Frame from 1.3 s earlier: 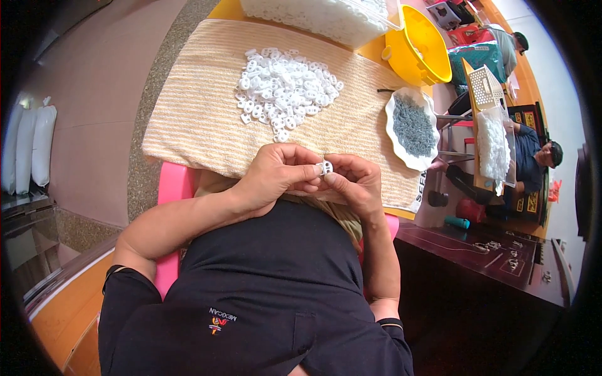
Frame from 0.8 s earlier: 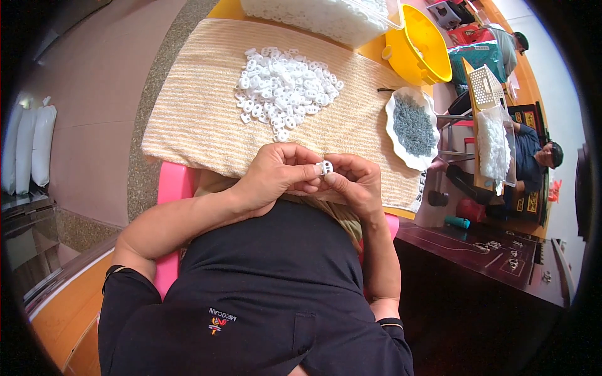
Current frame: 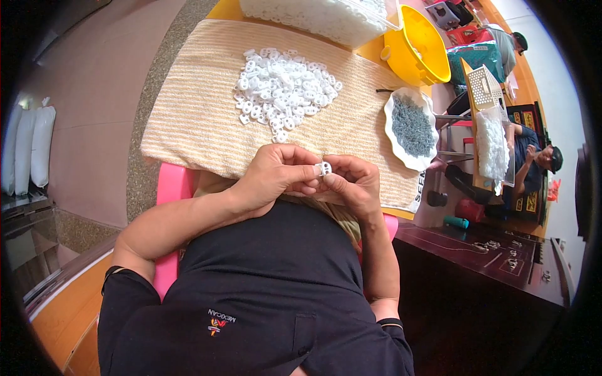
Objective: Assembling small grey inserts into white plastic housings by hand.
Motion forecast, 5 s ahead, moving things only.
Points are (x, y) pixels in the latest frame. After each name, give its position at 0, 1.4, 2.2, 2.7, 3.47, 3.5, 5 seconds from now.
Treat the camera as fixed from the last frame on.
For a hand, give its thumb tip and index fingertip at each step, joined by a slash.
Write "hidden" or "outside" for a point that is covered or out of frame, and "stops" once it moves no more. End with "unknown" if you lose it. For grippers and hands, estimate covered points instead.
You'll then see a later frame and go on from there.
left hand: (316, 169)/(319, 165) (313, 174)/(317, 169) (314, 176)/(314, 169) (315, 182)/(309, 174) (313, 175)/(310, 170) (309, 178)/(305, 172) (208, 197)/(214, 189)
right hand: (326, 176)/(322, 160) (327, 182)/(320, 168) (326, 184)/(320, 164) (323, 190)/(318, 171) (317, 177)/(320, 168) (316, 175)/(321, 166) (324, 159)/(328, 148)

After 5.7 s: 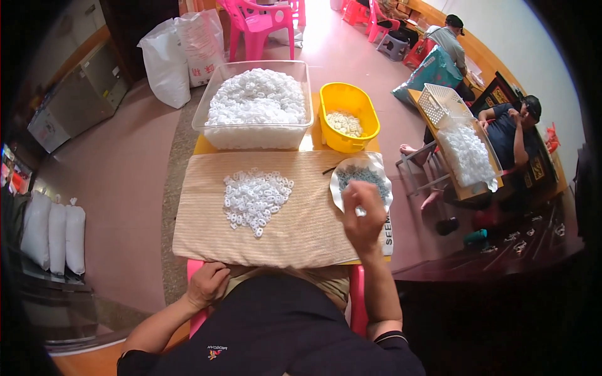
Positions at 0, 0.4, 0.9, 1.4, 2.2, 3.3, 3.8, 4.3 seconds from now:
left hand: (227, 276)/(227, 270) (229, 277)/(229, 272) (229, 277)/(228, 273) (225, 271)/(223, 267) (187, 220)/(180, 213) (189, 221)/(183, 212) (205, 226)/(198, 219) (234, 238)/(229, 233)
right hand: (348, 191)/(351, 184) (369, 117)/(374, 105) (354, 175)/(357, 168) (466, 187)/(500, 182) (315, 215)/(315, 207) (281, 214)/(279, 208) (290, 207)/(286, 200) (283, 212)/(280, 205)

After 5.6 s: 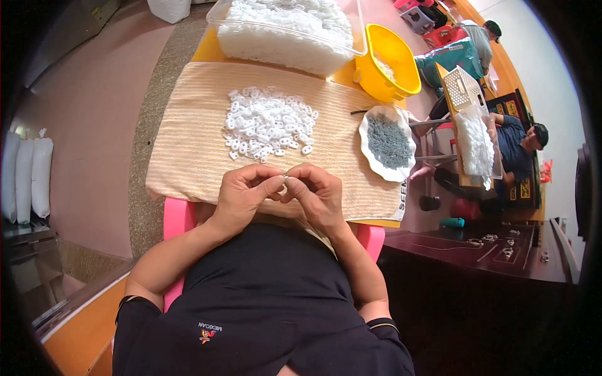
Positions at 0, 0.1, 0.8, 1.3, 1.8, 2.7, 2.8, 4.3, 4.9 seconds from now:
small translucent white plastic piece: (284, 178) (284, 178) (285, 190) (289, 193) (288, 192) (290, 194) (290, 194) hidden hidden
left hand: (279, 179)/(282, 177) (278, 177)/(282, 177) (281, 191)/(285, 186) (281, 189)/(281, 183) (283, 191)/(284, 187) (285, 193)/(288, 191) (285, 193)/(288, 191) unknown
right hand: (289, 180)/(285, 180) (288, 182)/(284, 179) (291, 193)/(288, 187) (297, 202)/(295, 189) (385, 167)/(387, 162) (380, 158)/(380, 158) (380, 158)/(380, 158) (376, 148)/(378, 144) (375, 150)/(378, 149)

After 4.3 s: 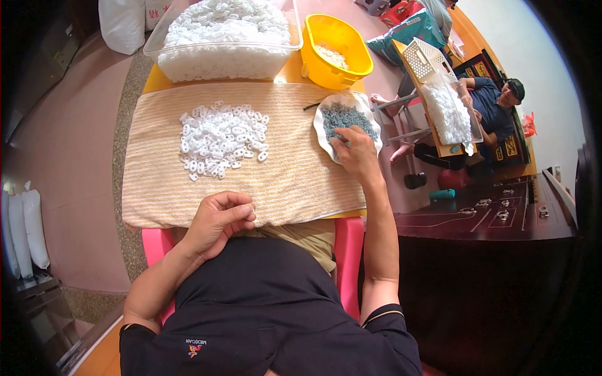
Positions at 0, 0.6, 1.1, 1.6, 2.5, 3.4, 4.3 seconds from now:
small translucent white plastic piece: hidden hidden hidden hidden (253, 207) hidden (277, 202)
right hand: (337, 139)/(339, 134) (336, 141)/(340, 139) (356, 129)/(358, 126) (354, 130)/(356, 127) (354, 134)/(356, 134) (357, 131)/(358, 131) (286, 203)/(288, 202)

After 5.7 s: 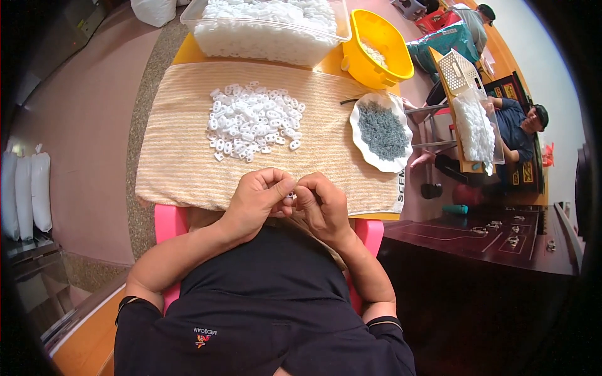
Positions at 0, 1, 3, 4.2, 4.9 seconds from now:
right hand: (297, 191)/(299, 189) (302, 186)/(304, 185) (316, 173)/(316, 172) (302, 189)/(300, 185) (308, 184)/(305, 182)

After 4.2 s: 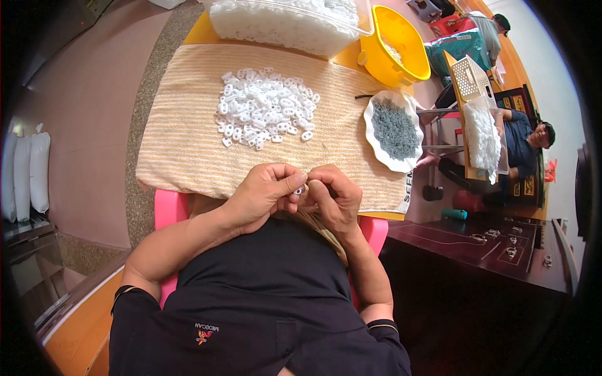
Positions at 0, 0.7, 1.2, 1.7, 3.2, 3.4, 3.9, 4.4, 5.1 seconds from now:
small translucent white plastic piece: (300, 189) (305, 177) (304, 178) (304, 179) (303, 175) (297, 172) stops
white oval plastic housing: (307, 135) (307, 135) (307, 135) (307, 135) (307, 135) (307, 135) (306, 136) (308, 148) (311, 166)
left hand: (303, 173)/(302, 185) (296, 172)/(300, 171) (297, 178)/(302, 173) (297, 178)/(301, 173) (295, 176)/(299, 170) (292, 172)/(295, 165) (288, 169)/(291, 162) stops
right hand: (312, 183)/(310, 178) (317, 178)/(315, 175) (312, 180)/(309, 178) (311, 181)/(309, 181) (318, 171)/(313, 168) (318, 149)/(320, 145) (308, 141)/(312, 134) (306, 147)/(305, 135) (312, 175)/(308, 159)

